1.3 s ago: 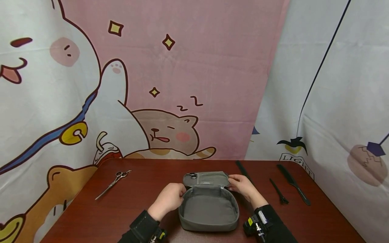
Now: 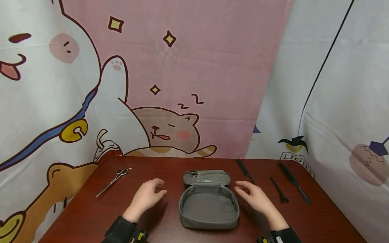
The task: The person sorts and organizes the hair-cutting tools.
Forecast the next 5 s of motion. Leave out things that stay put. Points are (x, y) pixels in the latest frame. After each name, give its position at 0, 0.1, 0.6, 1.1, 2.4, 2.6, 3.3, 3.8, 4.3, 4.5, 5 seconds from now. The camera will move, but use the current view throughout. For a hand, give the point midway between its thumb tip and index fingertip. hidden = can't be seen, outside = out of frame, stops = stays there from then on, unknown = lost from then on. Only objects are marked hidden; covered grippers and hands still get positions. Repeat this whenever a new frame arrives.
left hand: (166, 190) (161, 188) (140, 184) (127, 180) (110, 188) (110, 190) (106, 190) (106, 189) (108, 191) (109, 192) (114, 193)
right hand: (238, 187) (239, 186) (238, 188) (238, 189) (232, 195) (231, 195) (226, 193) (222, 193) (217, 191) (214, 189) (207, 187)

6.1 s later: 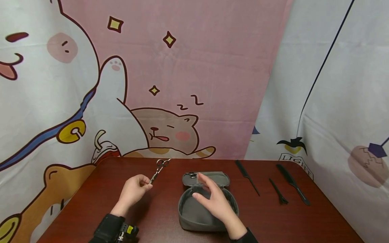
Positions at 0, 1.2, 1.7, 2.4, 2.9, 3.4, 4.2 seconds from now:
silver hair-cutting scissors: (154, 175) (192, 183) (198, 184) (204, 179) (201, 181) (197, 187) (196, 192)
left hand: (151, 187) (187, 195) (193, 197) (197, 192) (194, 184) (196, 186) (196, 193)
right hand: (197, 184) (199, 183) (200, 185) (203, 186) (204, 190) (202, 197) (200, 199)

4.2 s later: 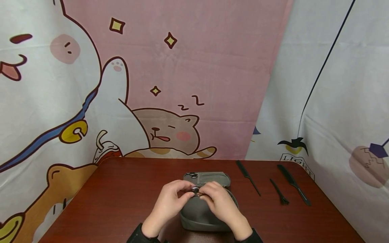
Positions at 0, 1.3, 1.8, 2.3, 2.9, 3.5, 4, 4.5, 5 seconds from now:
silver hair-cutting scissors: (197, 192) (195, 190) (187, 182) (179, 177) stops
left hand: (197, 193) (186, 186) (173, 178) (165, 175) stops
right hand: (201, 199) (204, 192) (224, 181) (231, 175) (234, 173) (232, 177) (230, 179) (230, 178) (230, 174)

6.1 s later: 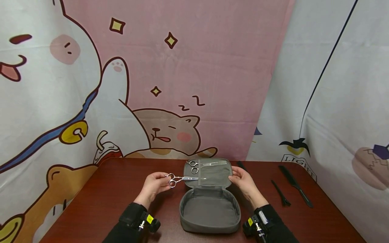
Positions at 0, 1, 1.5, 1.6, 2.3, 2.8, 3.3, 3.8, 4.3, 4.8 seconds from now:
silver hair-cutting scissors: (185, 178) (198, 180) (203, 180) stops
left hand: (172, 179) (185, 178) (189, 177) (189, 177) (190, 176) (192, 177) (189, 174) (189, 191) (187, 199) (187, 199)

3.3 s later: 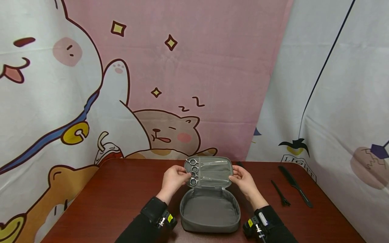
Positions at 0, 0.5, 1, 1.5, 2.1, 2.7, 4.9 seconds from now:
left hand: (189, 174) (189, 191) (187, 199) stops

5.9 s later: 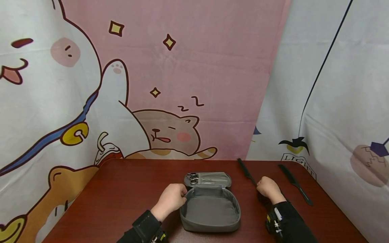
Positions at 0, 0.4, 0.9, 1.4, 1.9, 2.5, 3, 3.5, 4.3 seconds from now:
black rat-tail comb: (247, 173) (245, 165) (240, 162) (233, 159) (222, 160) (213, 165) (209, 170) (206, 174) (206, 175)
left hand: (188, 199) (188, 199) (187, 199) (189, 192) (197, 172) (203, 164) (204, 160) (205, 165) (205, 167)
right hand: (264, 189) (254, 182) (246, 179) (238, 178) (229, 181) (219, 187) (216, 190) (214, 194) (228, 186)

